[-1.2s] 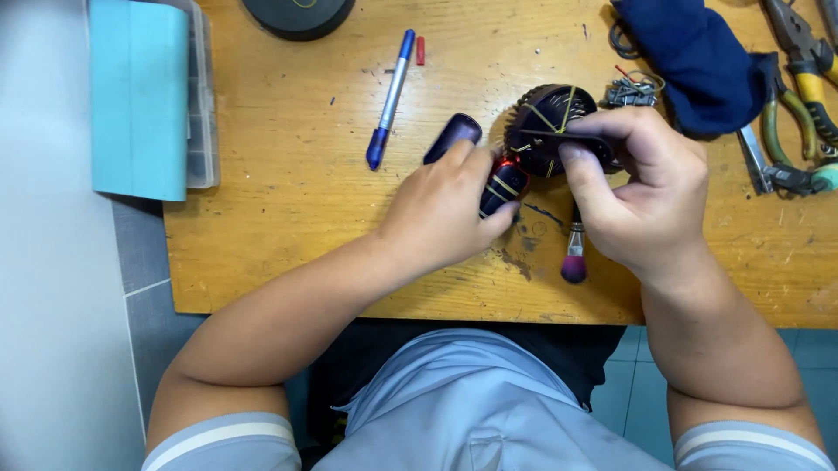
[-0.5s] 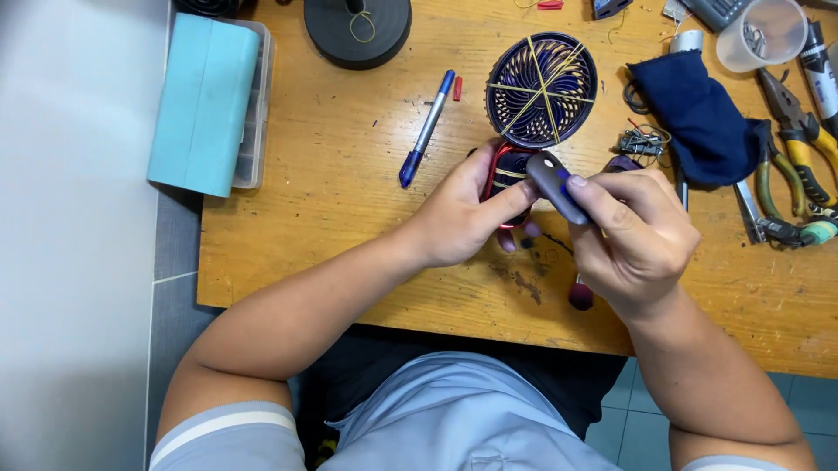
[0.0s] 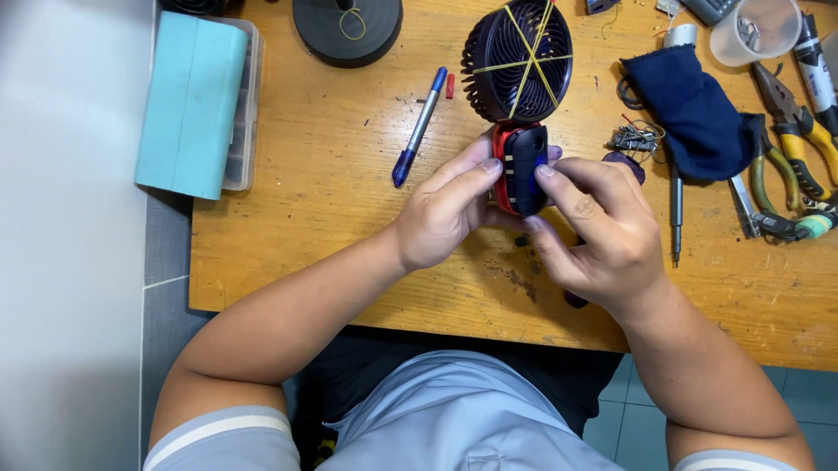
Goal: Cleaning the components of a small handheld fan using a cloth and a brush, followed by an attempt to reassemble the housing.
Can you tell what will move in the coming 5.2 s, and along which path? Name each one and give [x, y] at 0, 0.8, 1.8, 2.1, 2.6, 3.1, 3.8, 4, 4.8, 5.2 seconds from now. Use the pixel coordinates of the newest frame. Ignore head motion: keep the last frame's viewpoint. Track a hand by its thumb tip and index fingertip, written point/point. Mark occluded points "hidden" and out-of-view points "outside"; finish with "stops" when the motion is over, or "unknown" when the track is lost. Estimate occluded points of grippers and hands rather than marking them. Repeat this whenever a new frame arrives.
small handheld fan with rubber bands: [519, 94] [519, 100] [551, 144] [551, 139] [549, 127] [551, 113] [544, 140] [540, 139] [554, 127] [527, 110]
dark handle cover with blue markings: [526, 170] [531, 172] [535, 207] [536, 202] [538, 191] [538, 181] [535, 199] [532, 202] [540, 194] [504, 171]
left hand: [497, 164]/[535, 136] [512, 177]/[544, 142] [531, 214]/[554, 186] [533, 209]/[552, 170] [540, 220]/[545, 189] [537, 213]/[549, 157] [514, 177]/[537, 152] [516, 174]/[538, 162] [535, 212]/[546, 153] [489, 197]/[529, 145]
right hand: [535, 210]/[544, 172] [529, 214]/[544, 179] [547, 206]/[542, 185] [550, 199]/[538, 182] [553, 186]/[551, 175] [547, 225]/[546, 158] [522, 226]/[554, 155] [551, 206]/[557, 163] [567, 183]/[553, 170] [550, 211]/[546, 169]

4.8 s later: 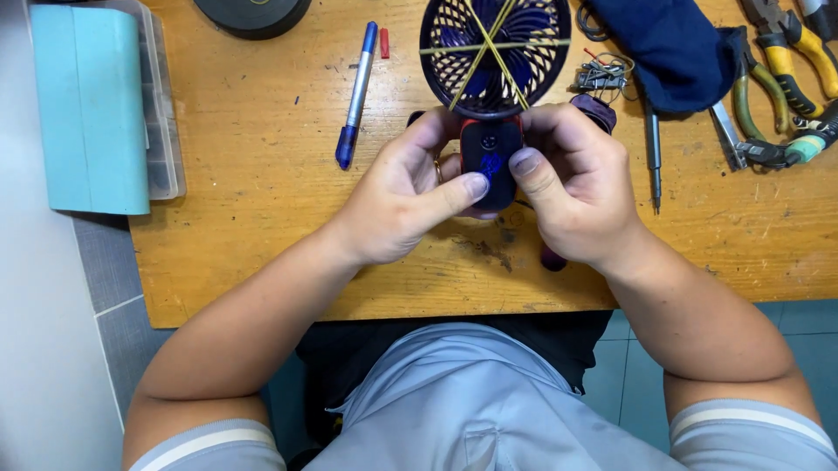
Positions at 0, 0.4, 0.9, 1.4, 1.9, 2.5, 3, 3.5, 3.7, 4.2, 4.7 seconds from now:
small handheld fan with rubber bands: [494, 81] [461, 65] [453, 102] [490, 114] [490, 113] [506, 114] [534, 115] [532, 101] [494, 111] [459, 86] [488, 125]
dark handle cover with blue markings: [490, 162] [447, 141] [414, 157] [446, 173] [487, 177] [488, 185] [489, 185] [490, 185] [490, 185] [453, 171] [468, 191]
left hand: [487, 183]/[492, 113] [431, 174]/[473, 105] [466, 173]/[457, 160] [475, 187]/[498, 141] [475, 162]/[491, 128] [481, 165]/[488, 139] [494, 179]/[490, 158] [496, 178]/[494, 146] [485, 166]/[484, 124] [451, 148]/[457, 119] [473, 177]/[470, 165]
right hand: [515, 146]/[501, 132] [503, 180]/[492, 132] [485, 190]/[478, 161] [494, 183]/[510, 171] [505, 161]/[510, 131] [515, 158]/[513, 127] [518, 164]/[508, 147] [517, 159]/[511, 127] [522, 161]/[515, 121] [591, 78]/[585, 47] [605, 91]/[616, 78]

